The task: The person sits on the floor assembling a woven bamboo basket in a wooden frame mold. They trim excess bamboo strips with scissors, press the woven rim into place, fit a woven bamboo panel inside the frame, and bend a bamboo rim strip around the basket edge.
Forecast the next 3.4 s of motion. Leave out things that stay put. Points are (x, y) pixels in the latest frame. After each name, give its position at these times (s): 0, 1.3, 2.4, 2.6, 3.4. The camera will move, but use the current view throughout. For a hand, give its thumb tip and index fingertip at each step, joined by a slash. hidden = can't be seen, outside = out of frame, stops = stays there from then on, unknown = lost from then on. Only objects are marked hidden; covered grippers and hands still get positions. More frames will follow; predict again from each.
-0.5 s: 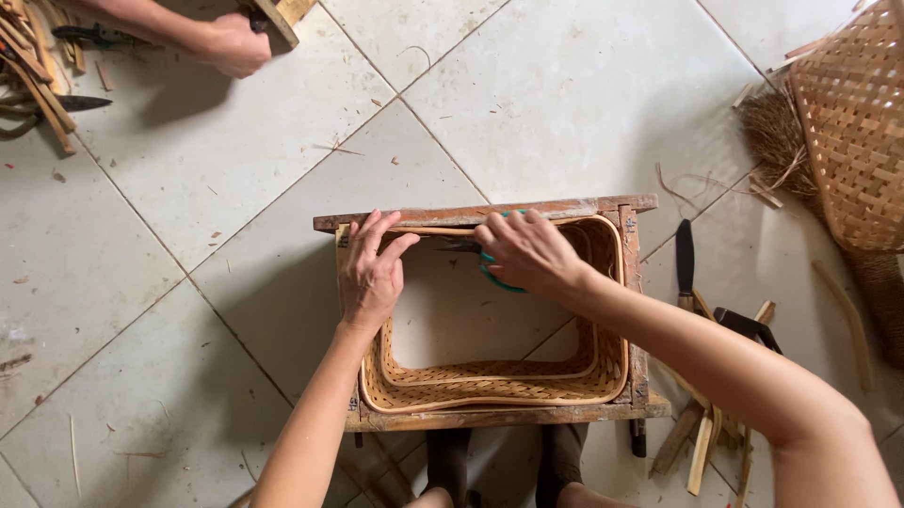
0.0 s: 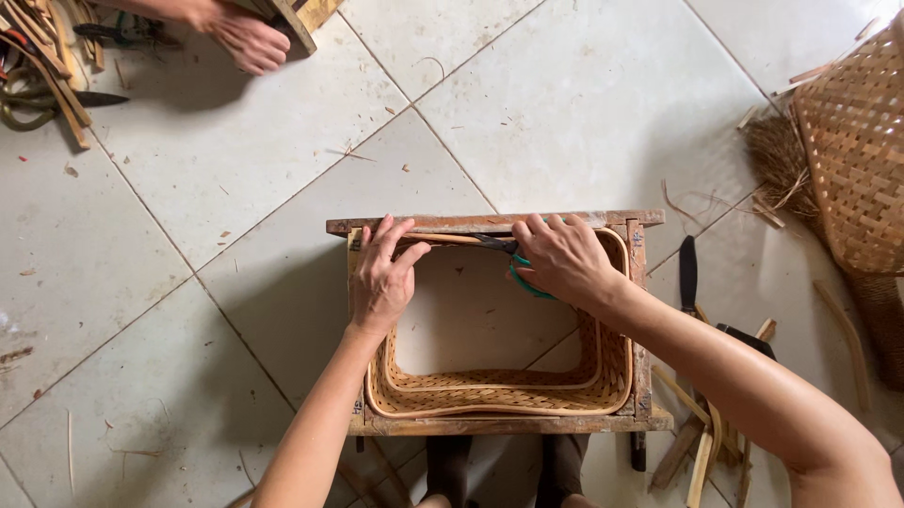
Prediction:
green-handled scissors: (518, 258) (477, 256) (641, 262) (639, 290) (639, 290)
left hand: (406, 257)/(424, 247) (386, 250)/(403, 233) (488, 240)/(471, 201) (468, 236)/(463, 219) (450, 231)/(460, 212)
right hand: (511, 274)/(526, 228) (477, 249)/(482, 236) (626, 257)/(641, 246) (646, 229)/(649, 223) (488, 233)/(492, 227)

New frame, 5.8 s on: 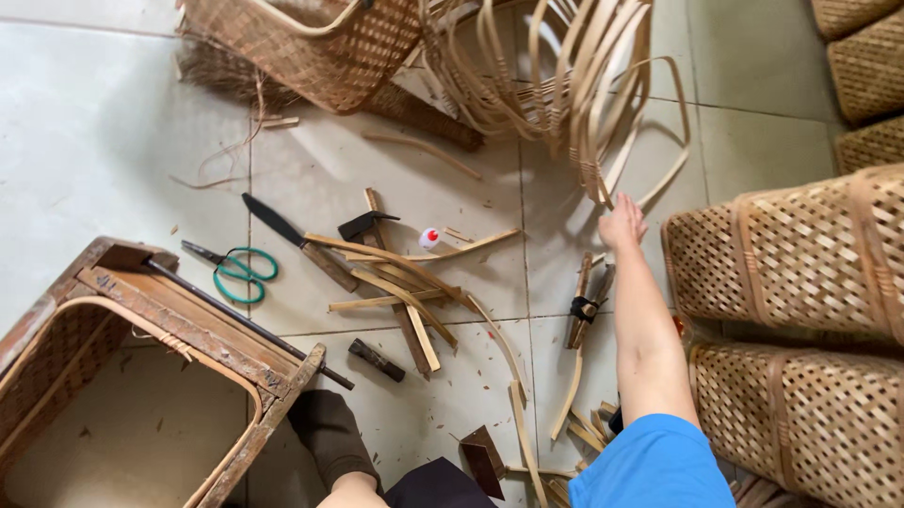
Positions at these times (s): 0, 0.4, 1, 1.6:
bent bamboo rim hoop: (685, 124) (688, 134) (127, 122) (150, 233)
right hand: (597, 214)/(621, 179) (620, 193)/(625, 191) (167, 470)/(96, 466) (243, 443)/(182, 464)

